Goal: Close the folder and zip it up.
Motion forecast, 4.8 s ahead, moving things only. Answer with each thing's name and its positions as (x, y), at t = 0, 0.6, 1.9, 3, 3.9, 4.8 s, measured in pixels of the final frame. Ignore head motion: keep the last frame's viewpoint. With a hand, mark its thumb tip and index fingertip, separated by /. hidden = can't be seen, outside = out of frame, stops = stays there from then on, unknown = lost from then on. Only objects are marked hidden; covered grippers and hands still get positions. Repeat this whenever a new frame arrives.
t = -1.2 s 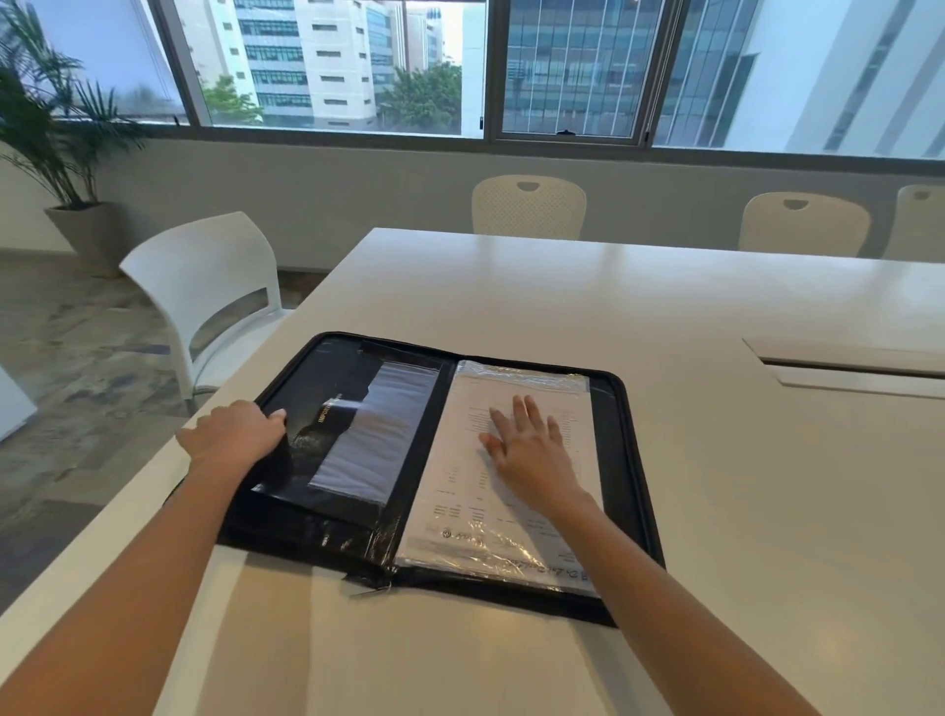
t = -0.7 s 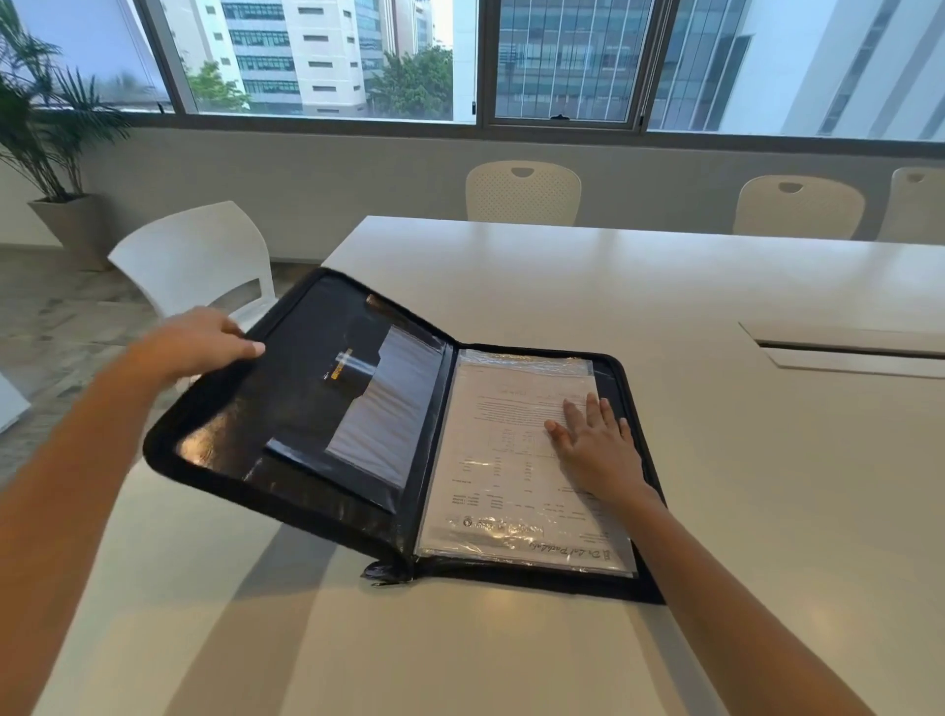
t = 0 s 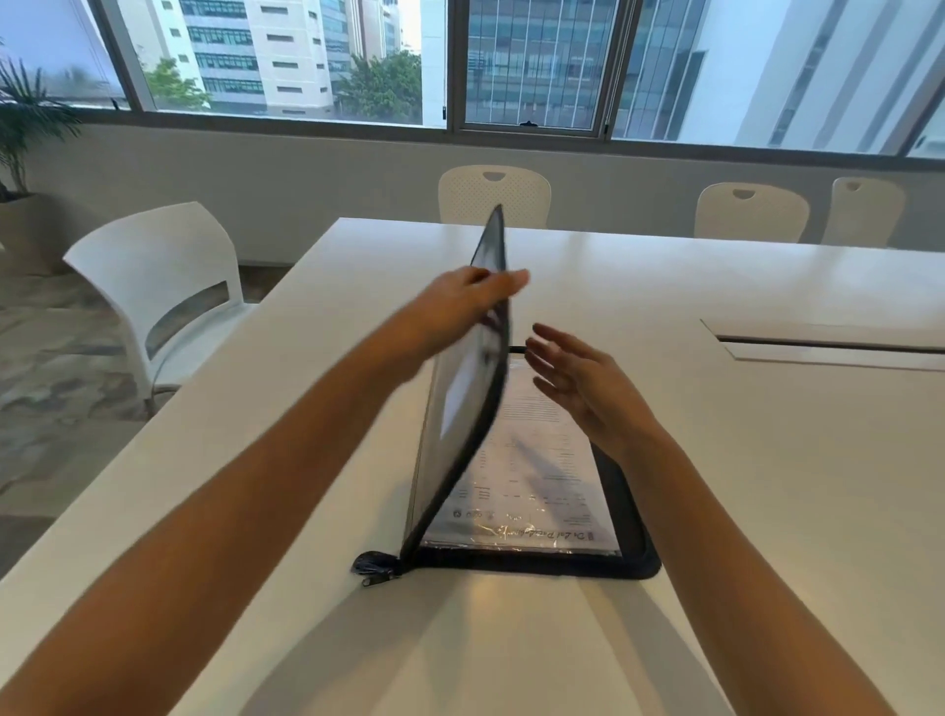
black zippered portfolio folder: (495, 435) (540, 444) (523, 446) (528, 447) (531, 456) (536, 448)
left hand: (535, 279)/(516, 289) (560, 463)/(549, 413) (400, 566)/(407, 563) (394, 549)/(405, 553) (677, 489)/(665, 486) (679, 489)/(662, 497)
right hand: (553, 345)/(535, 330) (627, 426)/(618, 415) (392, 579)/(421, 587) (645, 582)/(644, 597) (684, 578)/(681, 580) (666, 507)/(671, 519)

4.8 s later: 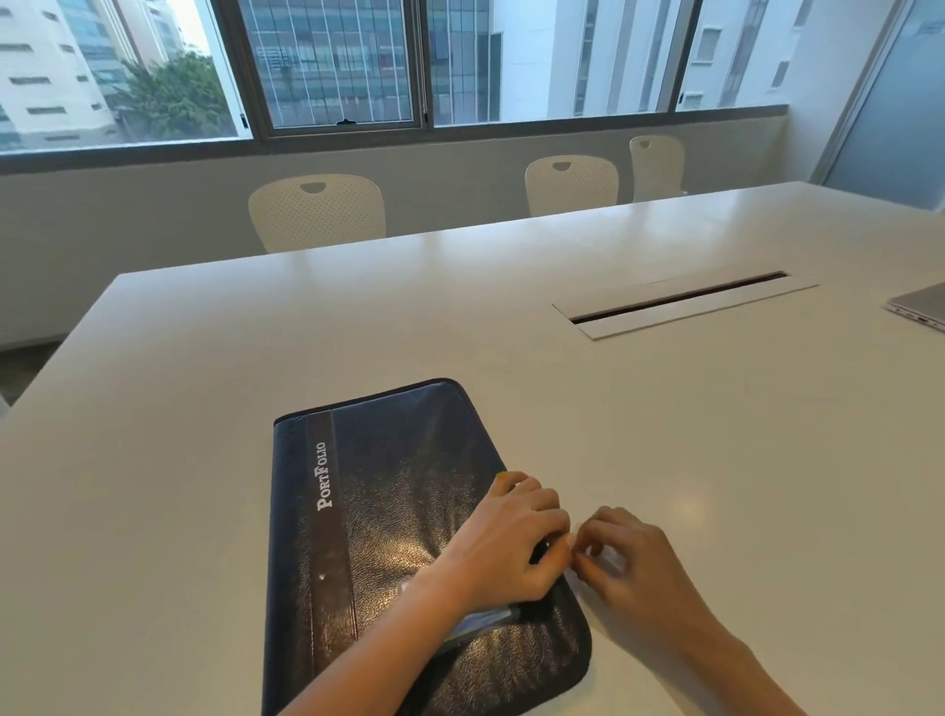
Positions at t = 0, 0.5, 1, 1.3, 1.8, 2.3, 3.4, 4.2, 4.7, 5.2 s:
black zippered portfolio folder: (406, 539) (403, 518) (402, 514) (402, 504) (400, 499) (412, 506) (399, 510) (415, 544) (405, 545) (257, 584)
left hand: (570, 534)/(556, 545) (574, 532)/(561, 553) (438, 392)/(412, 380) (428, 387)/(417, 379) (427, 389)/(417, 378) (338, 422)/(268, 415) (331, 433)/(275, 429) (308, 465)/(276, 471) (291, 526)/(258, 513) (96, 564)/(109, 560)
right hand: (562, 558)/(570, 572) (490, 422)/(494, 430) (485, 426)/(486, 432) (485, 416)/(493, 425) (457, 382)/(454, 387) (448, 378)/(450, 377) (293, 408)/(297, 411) (473, 453)/(485, 429) (486, 469)/(489, 457) (366, 478)/(341, 495)

